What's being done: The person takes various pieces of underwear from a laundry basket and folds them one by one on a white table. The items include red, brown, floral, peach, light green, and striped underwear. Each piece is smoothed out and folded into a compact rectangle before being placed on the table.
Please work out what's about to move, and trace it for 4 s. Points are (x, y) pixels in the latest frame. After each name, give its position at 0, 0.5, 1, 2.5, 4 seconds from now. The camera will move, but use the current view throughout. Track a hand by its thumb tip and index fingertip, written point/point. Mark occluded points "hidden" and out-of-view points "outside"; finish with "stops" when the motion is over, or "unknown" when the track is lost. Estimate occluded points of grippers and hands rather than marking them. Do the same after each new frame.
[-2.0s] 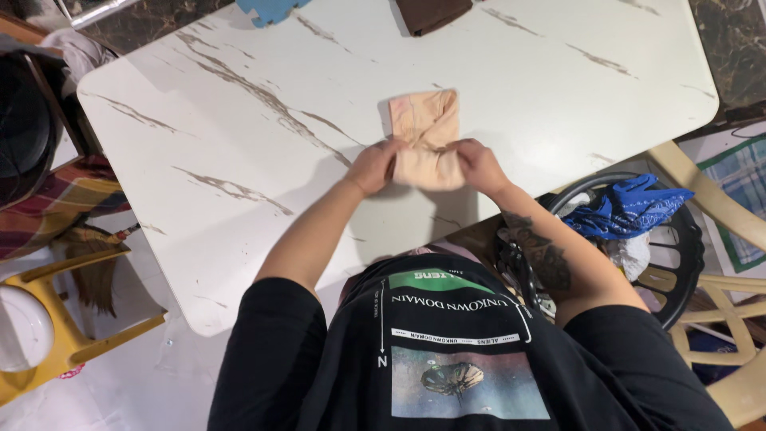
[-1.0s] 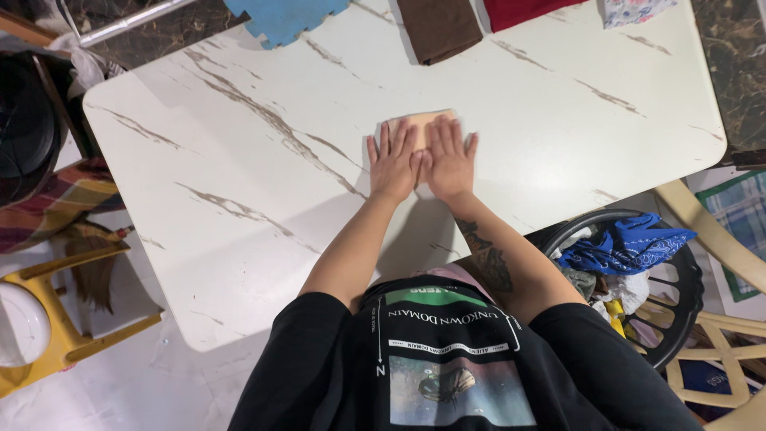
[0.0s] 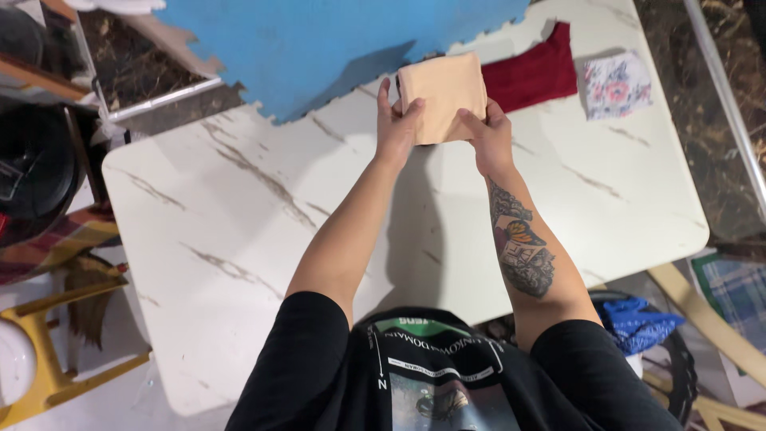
peach underwear: (442, 98) (436, 89) (456, 113) stops
left hand: (419, 100)/(385, 83) (420, 104)/(404, 77) (435, 130)/(424, 93) (572, 352)/(576, 341) (377, 175)/(378, 153)
right hand: (465, 111)/(470, 98) (464, 103)/(470, 81) (452, 133)/(465, 107) (586, 346)/(582, 350) (656, 233)/(695, 213)

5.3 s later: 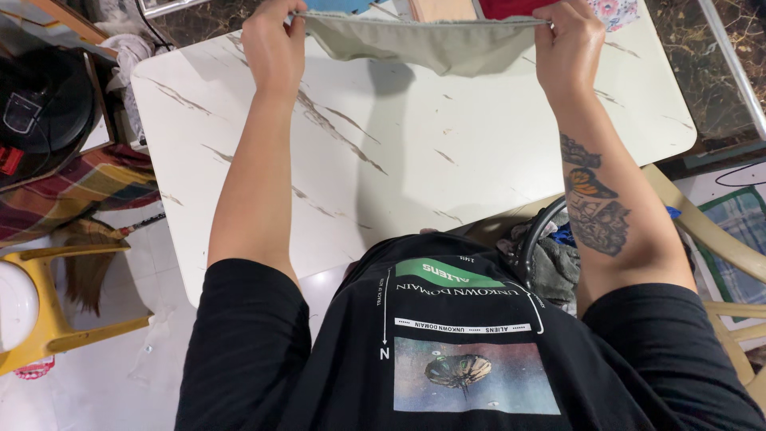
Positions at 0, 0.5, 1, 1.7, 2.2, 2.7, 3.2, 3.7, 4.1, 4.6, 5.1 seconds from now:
light green underwear: (421, 42) (412, 157) (413, 167) (413, 169) (418, 183) (413, 158) (422, 161) (423, 166) (418, 150) (414, 153) (411, 155)
left hand: (300, 21)/(299, 9) (335, 208)/(339, 203) (351, 158)/(353, 152) (376, 137)/(370, 129) (407, 148)/(405, 125) (379, 189)/(375, 162) (365, 225)/(365, 217) (349, 214)/(353, 205) (345, 137)/(335, 126) (332, 144)/(321, 132) (373, 167)/(361, 137)
right hand: (548, 30)/(540, 17) (492, 191)/(488, 189) (473, 152)/(471, 149) (439, 117)/(440, 113) (421, 141)/(420, 117) (452, 178)/(457, 150) (468, 210)/(470, 201) (496, 220)/(490, 212) (492, 135)/(492, 133) (495, 131)/(501, 123) (458, 152)/(467, 122)

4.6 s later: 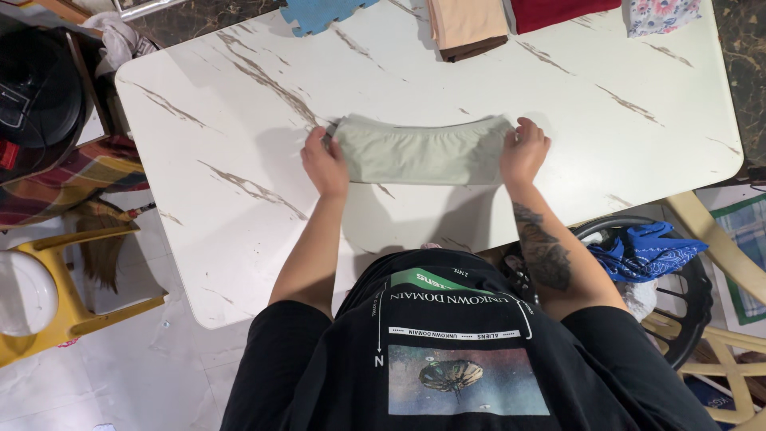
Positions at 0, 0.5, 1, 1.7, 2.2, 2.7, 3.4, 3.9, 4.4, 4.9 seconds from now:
light green underwear: (421, 153) (417, 157) (425, 147) (419, 155) (422, 145) (461, 115) (463, 127) (465, 143) (464, 130) (460, 152)
left hand: (335, 142)/(324, 129) (377, 168)/(366, 136) (332, 152)/(328, 153) (373, 164)/(349, 134) (426, 138)/(418, 127) (444, 74)/(429, 32) (438, 162)/(416, 137) (433, 183)/(418, 153) (449, 188)/(454, 154) (421, 183)/(446, 169)
right hand: (510, 132)/(517, 123) (468, 154)/(480, 121) (517, 142)/(523, 148) (472, 151)/(483, 121) (436, 164)/(428, 174) (496, 94)/(506, 67) (476, 172)/(496, 161) (475, 206)/(481, 199) (452, 186)/(462, 154) (489, 199)/(477, 190)

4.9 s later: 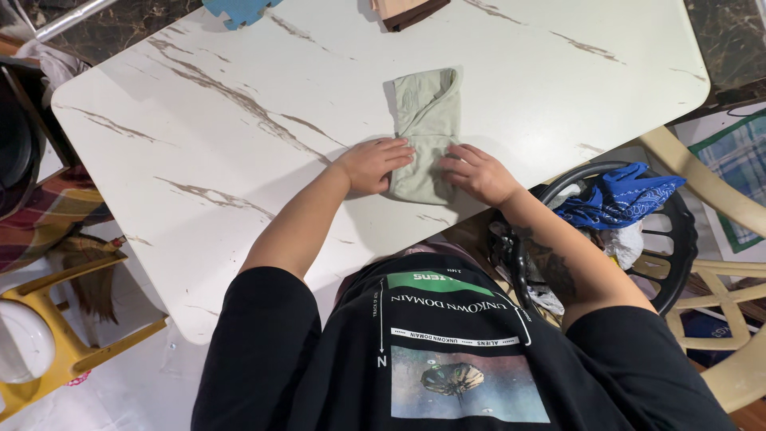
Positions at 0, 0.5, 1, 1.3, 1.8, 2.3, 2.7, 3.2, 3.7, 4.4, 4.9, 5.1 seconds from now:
light green underwear: (426, 135) (428, 102) (417, 96) (419, 102) (422, 96) outside outside (415, 17) stops
navy and white striped garment: hidden hidden hidden hidden hidden hidden hidden hidden hidden (596, 274) (582, 288) (598, 295)
left hand: (389, 176)/(412, 158) (414, 108)/(399, 123) (422, 127)/(418, 101) (416, 128)/(406, 97) (408, 98)/(385, 86) outside outside outside (505, 166)/(513, 151) (556, 272)/(561, 262) (571, 280)/(579, 271) (606, 284)/(646, 275)
right hand: (459, 182)/(445, 175) (449, 103)/(458, 100) (422, 121)/(422, 92) (432, 113)/(450, 84) (447, 91)/(460, 85) outside outside (436, 25)/outside (511, 172)/(518, 162) (575, 279)/(575, 274) (582, 289)/(580, 290) (615, 305)/(608, 303)

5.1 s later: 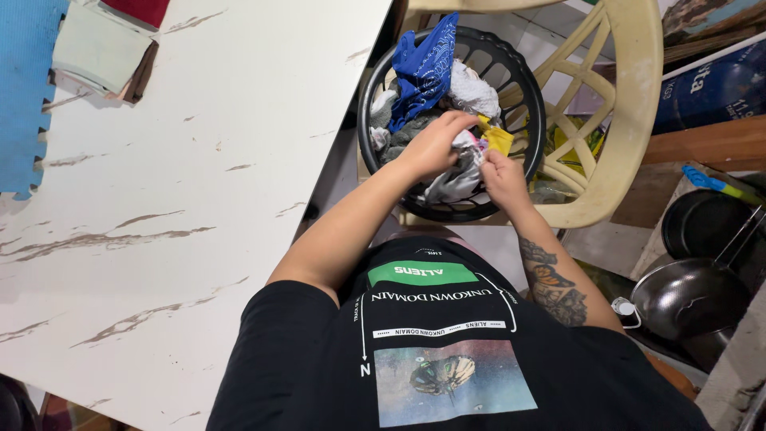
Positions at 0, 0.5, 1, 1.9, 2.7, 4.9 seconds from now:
navy and white striped garment: (461, 165) (462, 112) (235, 120) (190, 167) (92, 83) (121, 49)
left hand: (456, 152)/(477, 120) (491, 82)/(482, 49) (152, 121)/(120, 110) (255, 144)/(255, 144) (165, 60)/(157, 38) outside
right hand: (483, 162)/(480, 164) (460, 115)/(493, 101) (379, 53)/(378, 45) (270, 129)/(268, 131) (165, 231)/(153, 228) (225, 112)/(213, 92)

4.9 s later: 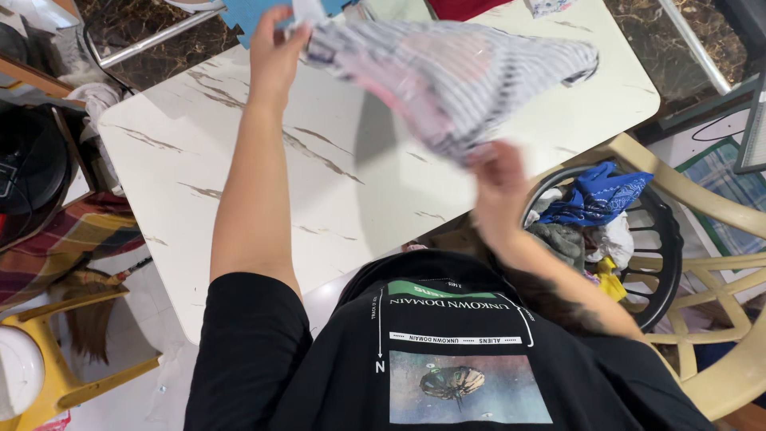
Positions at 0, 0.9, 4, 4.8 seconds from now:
navy and white striped garment: (443, 78) (378, 136) (417, 51) (422, 147)
left hand: (304, 39)/(294, 23) (350, 223)/(354, 216) unknown
right hand: (477, 156)/(487, 141) (481, 130)/(485, 126) (621, 61)/(627, 44) (661, 66)/(670, 58)

